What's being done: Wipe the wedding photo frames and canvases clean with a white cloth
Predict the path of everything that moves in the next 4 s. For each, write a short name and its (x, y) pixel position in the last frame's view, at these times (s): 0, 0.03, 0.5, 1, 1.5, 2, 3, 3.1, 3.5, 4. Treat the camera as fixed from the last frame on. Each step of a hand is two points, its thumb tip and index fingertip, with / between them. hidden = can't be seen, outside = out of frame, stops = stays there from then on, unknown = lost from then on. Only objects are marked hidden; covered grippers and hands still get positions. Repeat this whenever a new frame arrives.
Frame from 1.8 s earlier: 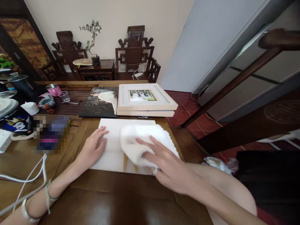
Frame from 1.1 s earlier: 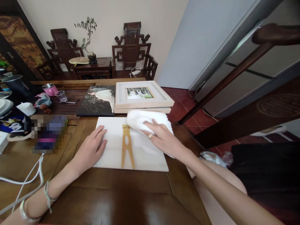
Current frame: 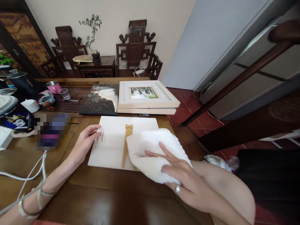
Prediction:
white cloth: (156, 153) (155, 153) (150, 157) (172, 175) (210, 206) (199, 205) (168, 200) stops
white wedding photo canvas: (123, 142) (123, 143) (119, 155) (132, 158) (145, 162) (124, 175) (92, 103) (90, 93) (85, 74) (79, 74)
dark wedding photo canvas: (101, 99) (101, 99) (101, 99) (101, 99) (101, 99) (101, 99) (101, 99) (101, 99) (96, 102) (88, 111)
left hand: (102, 132)/(101, 128) (102, 131)/(101, 128) (83, 142)/(87, 134) (91, 182)/(96, 162) (115, 196)/(121, 170) (83, 176)/(91, 157) (94, 112)/(95, 103) (97, 115)/(99, 108) (96, 115)/(95, 112) (82, 124)/(80, 127)
right hand: (165, 180)/(164, 189) (165, 179)/(163, 188) (141, 195)/(143, 189) unknown

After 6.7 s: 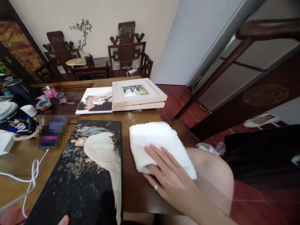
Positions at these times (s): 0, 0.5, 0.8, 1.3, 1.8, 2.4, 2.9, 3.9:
white cloth: (158, 147) (245, 172) (263, 163) (222, 131) (207, 132) (174, 129) (163, 127) (151, 125)
dark wedding photo canvas: hidden hidden hidden (130, 150) (130, 146) (128, 139) stops
right hand: (148, 170)/(148, 170) (242, 138)/(242, 144) (242, 142)/(257, 134) (211, 138)/(230, 109) (201, 139)/(207, 117) (166, 138)/(176, 109) unknown

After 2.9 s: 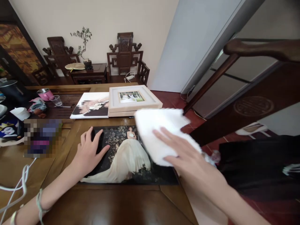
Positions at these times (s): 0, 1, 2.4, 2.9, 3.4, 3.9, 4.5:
white cloth: (156, 138) (147, 136) (151, 147) (142, 128) (153, 175) (137, 124) (138, 156)
left hand: (107, 143)/(102, 131) (105, 143)/(103, 129) (101, 140)/(101, 128) (99, 139)/(100, 128) stops

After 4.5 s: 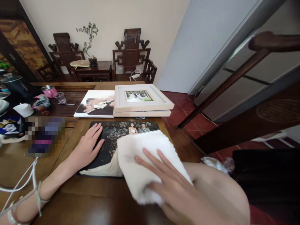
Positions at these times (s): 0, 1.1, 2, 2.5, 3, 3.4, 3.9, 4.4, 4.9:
white cloth: (148, 162) (136, 130) (126, 138) (148, 141) (115, 171) (137, 132) (121, 124) (160, 154) (153, 124)
left hand: (104, 140)/(104, 127) (104, 140)/(104, 127) (100, 138)/(104, 127) (100, 138)/(104, 127) (92, 130)/(97, 121) (103, 139)/(106, 130) (104, 142)/(106, 130) (106, 141)/(104, 129) (106, 142)/(105, 130)
right hand: (161, 187)/(146, 190) (138, 151)/(123, 143) (122, 161)/(109, 154) (148, 163)/(131, 152) (124, 203)/(106, 199) (135, 145)/(126, 139) (117, 129)/(112, 122) (170, 181)/(162, 184) (158, 138)/(153, 137)

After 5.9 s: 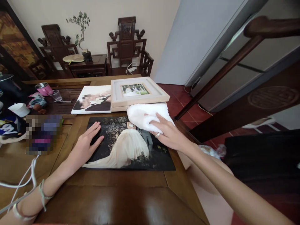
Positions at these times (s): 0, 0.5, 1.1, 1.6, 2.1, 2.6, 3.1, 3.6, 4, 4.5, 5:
white cloth: (150, 117) (161, 168) (150, 125) (150, 146) (152, 147) (146, 123) (143, 169) (131, 121) (136, 171) (128, 124) (126, 141)
right hand: (153, 131)/(146, 132) (182, 198)/(175, 204) (156, 144)/(147, 143) (166, 170)/(151, 170) (163, 173)/(149, 172) (154, 138)/(141, 136) (154, 195)/(144, 201) (136, 139)/(121, 133) (141, 195)/(130, 195) (129, 144)/(116, 138) (128, 165)/(115, 159)

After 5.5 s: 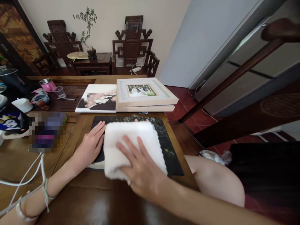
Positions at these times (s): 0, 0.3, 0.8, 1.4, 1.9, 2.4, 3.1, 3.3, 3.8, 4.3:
white cloth: (133, 149) (147, 157) (115, 147) (137, 124) (125, 118) (164, 156) (157, 125) (165, 166) (152, 120) (168, 180)
left hand: (104, 136)/(109, 126) (104, 136)/(108, 126) (90, 124)/(97, 117) (106, 139)/(110, 127) stops
right hand: (123, 173)/(119, 171) (147, 181)/(135, 179) (114, 176)/(104, 169) (132, 133)/(125, 130) (120, 121)/(115, 115) (174, 179)/(172, 186) (160, 140)/(155, 142) (175, 197)/(177, 204) (155, 133)/(152, 134) (180, 214)/(186, 221)

